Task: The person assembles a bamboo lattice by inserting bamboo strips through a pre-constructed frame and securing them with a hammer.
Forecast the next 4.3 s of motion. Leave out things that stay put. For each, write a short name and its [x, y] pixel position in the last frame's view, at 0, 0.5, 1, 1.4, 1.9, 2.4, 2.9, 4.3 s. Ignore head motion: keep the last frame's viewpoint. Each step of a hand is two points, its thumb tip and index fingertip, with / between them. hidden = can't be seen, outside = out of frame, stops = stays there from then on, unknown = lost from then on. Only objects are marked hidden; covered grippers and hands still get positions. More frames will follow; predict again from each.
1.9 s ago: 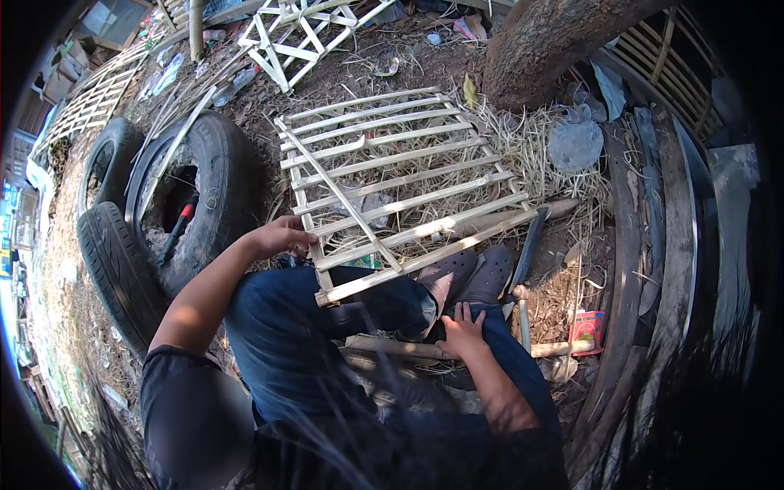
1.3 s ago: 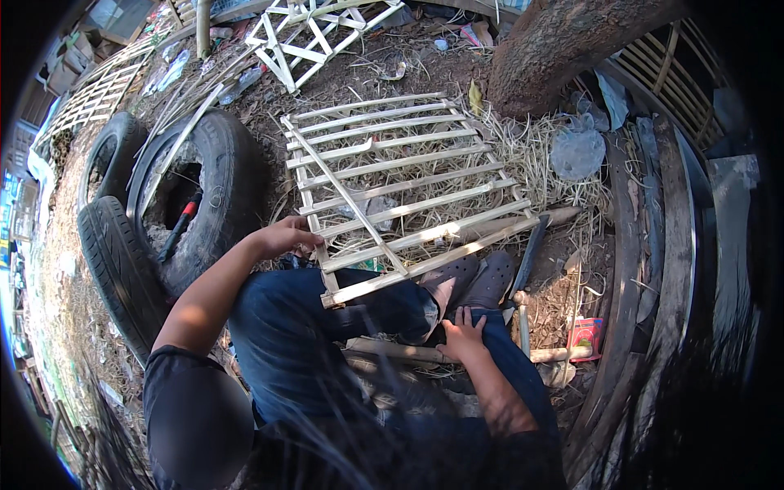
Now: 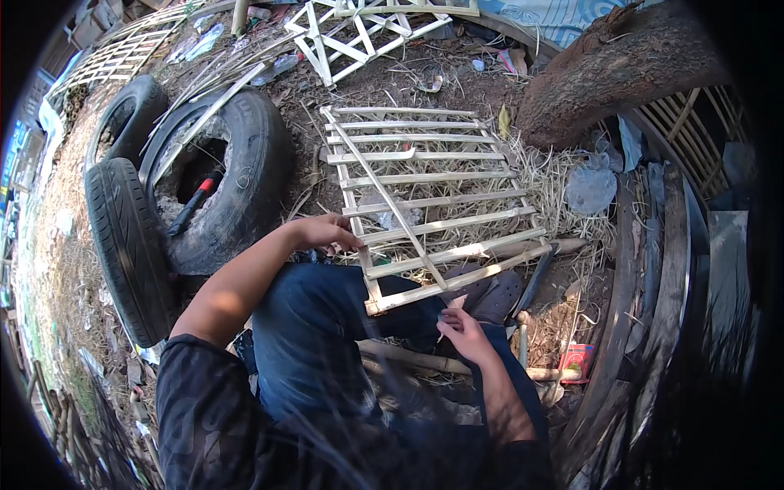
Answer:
slatted bamboo frame with diagonal strip: [429, 196] [421, 195] [426, 180] [414, 140] [413, 155] [409, 157] [412, 154] [419, 146]
left hand: [361, 245]/[355, 245] [356, 231]/[352, 235] [341, 218]/[347, 215] [340, 191]/[343, 189] [359, 197]/[357, 193] [355, 194]/[352, 189] [349, 209]/[344, 203] [369, 242]/[371, 227]
right hand: [441, 323]/[443, 309] [447, 267]/[445, 256] [447, 258]/[451, 243] [452, 222]/[455, 204] [434, 217]/[438, 212] [421, 218]/[419, 229] [430, 225]/[429, 236] [430, 304]/[431, 303]

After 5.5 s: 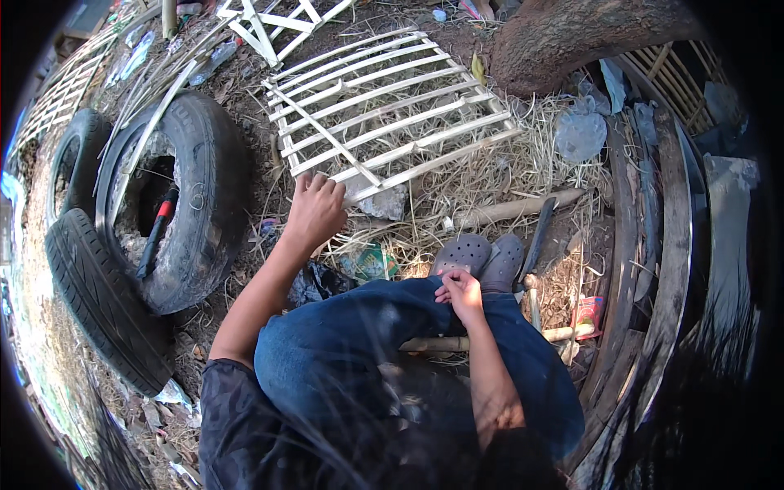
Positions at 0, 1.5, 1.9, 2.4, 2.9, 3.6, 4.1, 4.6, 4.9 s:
slatted bamboo frame with diagonal strip: [387, 110] [358, 58] [314, 125] [326, 132] [330, 135] [405, 114] [408, 136] [406, 143] [409, 137]
left hand: [339, 207]/[336, 195] [199, 154]/[214, 153] [231, 213]/[240, 215] [241, 207]/[255, 208] [251, 210]/[266, 208] [350, 221]/[361, 226] [357, 221]/[356, 222] [370, 210]/[376, 193] [371, 208]/[380, 192]
right hand: [445, 276]/[441, 276] [403, 204]/[380, 217] [357, 199]/[344, 206] [336, 243]/[325, 256] [357, 210]/[344, 212] [432, 168]/[423, 163] [479, 196]/[471, 195] [479, 202]/[488, 199] [409, 211]/[418, 188]

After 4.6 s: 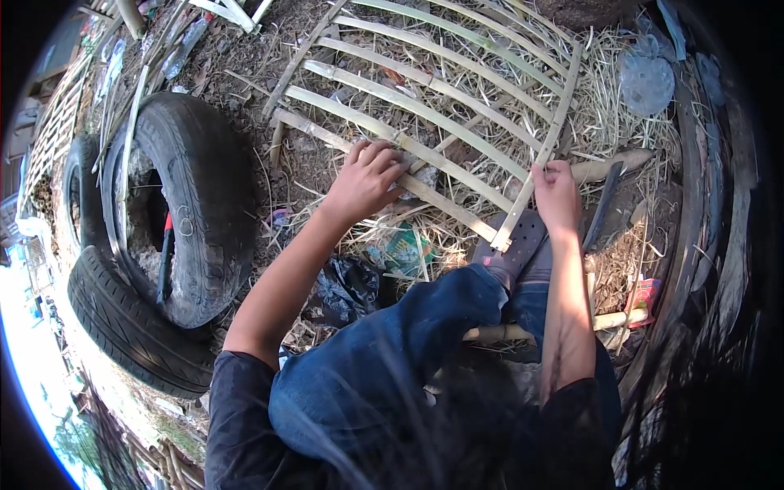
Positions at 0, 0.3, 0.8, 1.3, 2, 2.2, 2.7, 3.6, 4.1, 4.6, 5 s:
slatted bamboo frame with diagonal strip: [435, 96] [438, 89] [433, 95] [430, 99] [429, 97] [432, 87] [431, 88] [443, 85] [445, 75] stops
left hand: [398, 187]/[403, 166] [399, 186]/[407, 166] [402, 195]/[412, 178] [411, 203]/[413, 181] [414, 197]/[420, 177] [421, 187]/[428, 165] [424, 190]/[429, 168] [420, 190]/[431, 174] [427, 186]/[430, 161] [413, 182]/[427, 170] [416, 178]/[420, 171]
right hand: [535, 169]/[546, 164] [447, 189]/[456, 159] [432, 201]/[451, 153] [430, 208]/[440, 171] [436, 203]/[441, 193] [444, 194]/[449, 181] [443, 189]/[447, 183] [439, 193]/[445, 183] [436, 193]/[445, 174] stops

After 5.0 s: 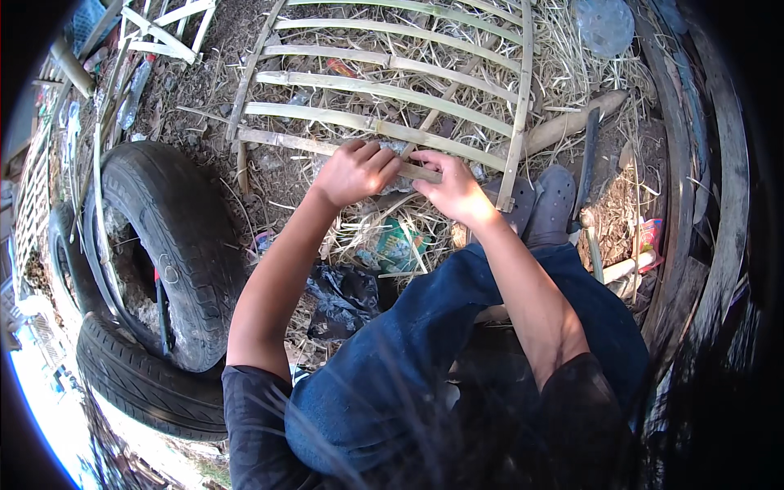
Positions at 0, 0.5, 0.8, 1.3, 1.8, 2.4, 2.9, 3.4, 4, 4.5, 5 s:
slatted bamboo frame with diagonal strip: [394, 61] [395, 61] [399, 65] [396, 71] [397, 74] [396, 77] [392, 73] [401, 47] [387, 63] stops
left hand: [387, 171]/[389, 164] [391, 173]/[400, 157] [392, 178]/[403, 158] [394, 177]/[407, 160] [400, 179]/[409, 162] [390, 182]/[400, 161] [385, 180]/[398, 161] [391, 185]/[403, 166] [387, 183]/[400, 151] [275, 211]/[274, 209] [295, 196]/[297, 189]
right hand: [416, 184]/[416, 157] [412, 171]/[417, 151] [412, 173]/[415, 152] [412, 172]/[411, 156] [415, 173]/[413, 161] [415, 176]/[413, 162] [413, 174]/[415, 163] [410, 174]/[415, 164] [584, 227]/[595, 194] [607, 276]/[613, 251] [596, 276]/[599, 254]

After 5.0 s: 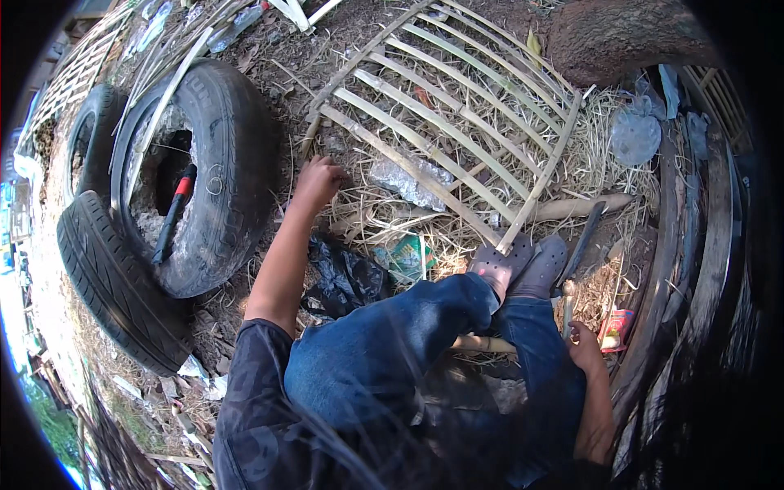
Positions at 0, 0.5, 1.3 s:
left hand: [339, 182]/[343, 177] [330, 179]/[330, 172] [427, 227]/[432, 212]
right hand: [564, 341]/[571, 324] [563, 340]/[570, 324] [440, 220]/[442, 215]

